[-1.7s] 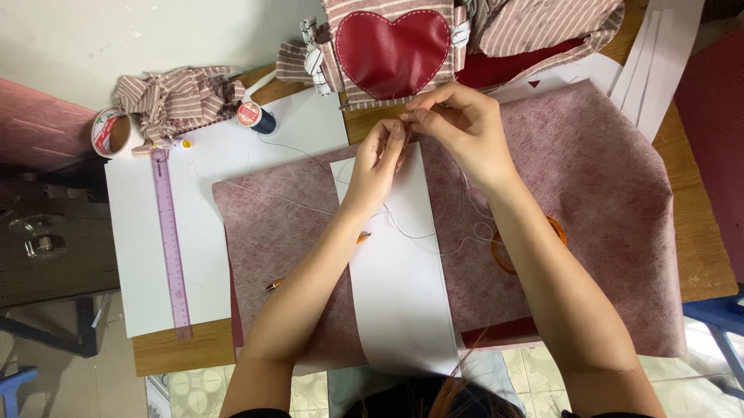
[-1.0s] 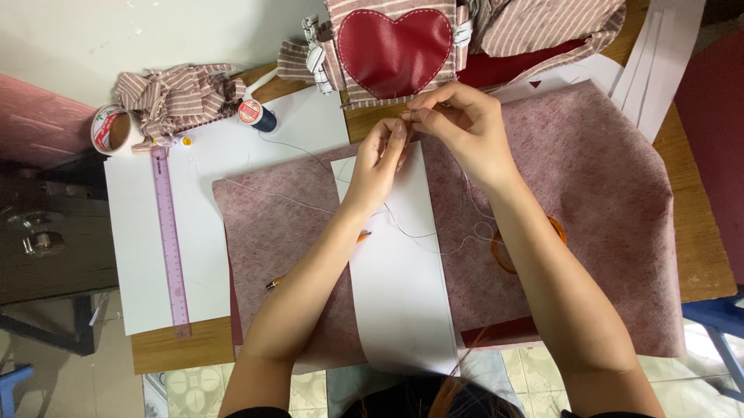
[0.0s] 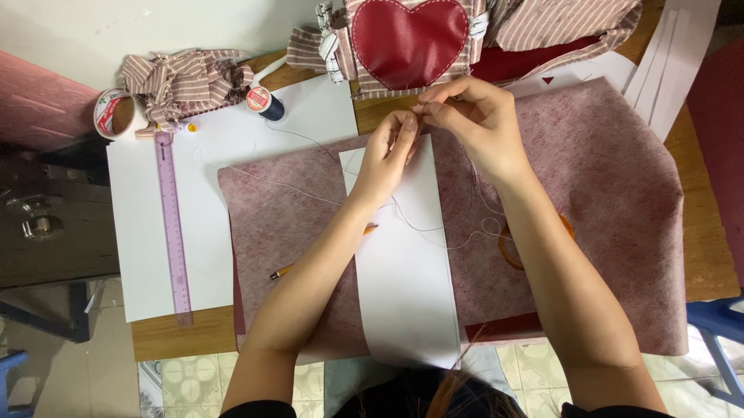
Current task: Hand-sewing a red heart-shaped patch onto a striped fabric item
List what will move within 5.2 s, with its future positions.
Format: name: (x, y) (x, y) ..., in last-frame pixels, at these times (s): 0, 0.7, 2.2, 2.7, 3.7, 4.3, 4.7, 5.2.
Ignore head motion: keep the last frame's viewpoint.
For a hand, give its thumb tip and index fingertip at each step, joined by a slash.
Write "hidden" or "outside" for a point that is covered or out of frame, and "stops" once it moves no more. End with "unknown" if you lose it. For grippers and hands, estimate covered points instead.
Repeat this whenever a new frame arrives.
long white sewing thread: (473, 233) (472, 235) (476, 236) (477, 235) (446, 229) (460, 230) (449, 223) (460, 230)
left hand: (412, 120)/(415, 136) (409, 121)/(416, 134) (408, 116)/(413, 134) (414, 119)/(422, 136) (417, 123)/(431, 122) (417, 123)/(434, 113) (417, 124)/(438, 114) (421, 122)/(438, 121)
right hand: (434, 104)/(434, 103) (433, 108)/(435, 107) (458, 90)/(454, 89) (433, 109)/(432, 106) (438, 113)/(441, 109) (479, 100)/(487, 99) (449, 100)/(447, 99) (448, 97)/(446, 98)

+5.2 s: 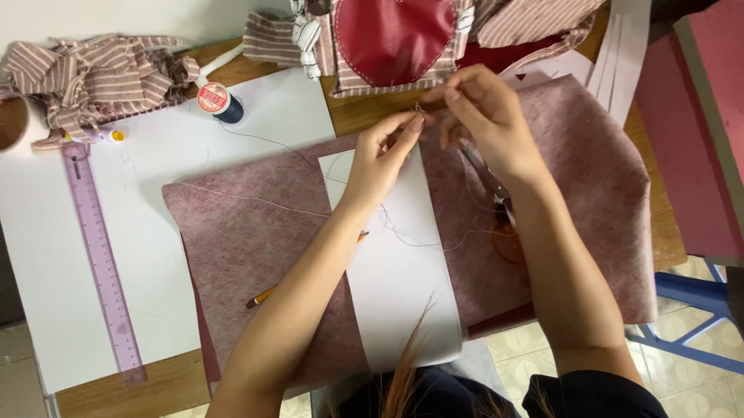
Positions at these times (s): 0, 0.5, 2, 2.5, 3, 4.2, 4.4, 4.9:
long white sewing thread: (467, 233) (471, 233) (481, 235) (479, 235) (477, 234) (486, 234) stops
left hand: (420, 123)/(432, 121) (418, 121)/(427, 117) (429, 111)/(430, 100) (424, 112)/(427, 102) (427, 116)/(430, 104) (420, 119)/(431, 115) stops
right hand: (447, 95)/(445, 96) (441, 100)/(435, 95) (432, 111)/(438, 105) (431, 119)/(436, 113) stops

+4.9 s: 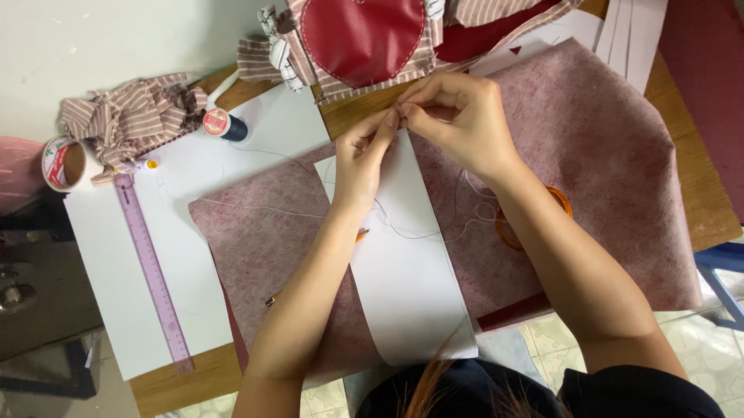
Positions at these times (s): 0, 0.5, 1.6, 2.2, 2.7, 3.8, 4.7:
long white sewing thread: (468, 222) (460, 232) (478, 244) (475, 241) (466, 228) stops
small sewing needle: (395, 108) (399, 111) (305, 147) (369, 97) (386, 101) (395, 100) (398, 104)
left hand: (394, 116)/(408, 108) (398, 124)/(407, 111) (295, 157)/(313, 146) (376, 106)/(378, 94) (387, 105)/(385, 89) (400, 106)/(389, 101) (401, 105)/(392, 101)
right hand: (401, 109)/(406, 109) (431, 68)/(425, 72) (453, 64)/(446, 57) (395, 101)/(395, 95) (395, 88)/(395, 82) (405, 100)/(406, 95) (404, 102)/(406, 98)

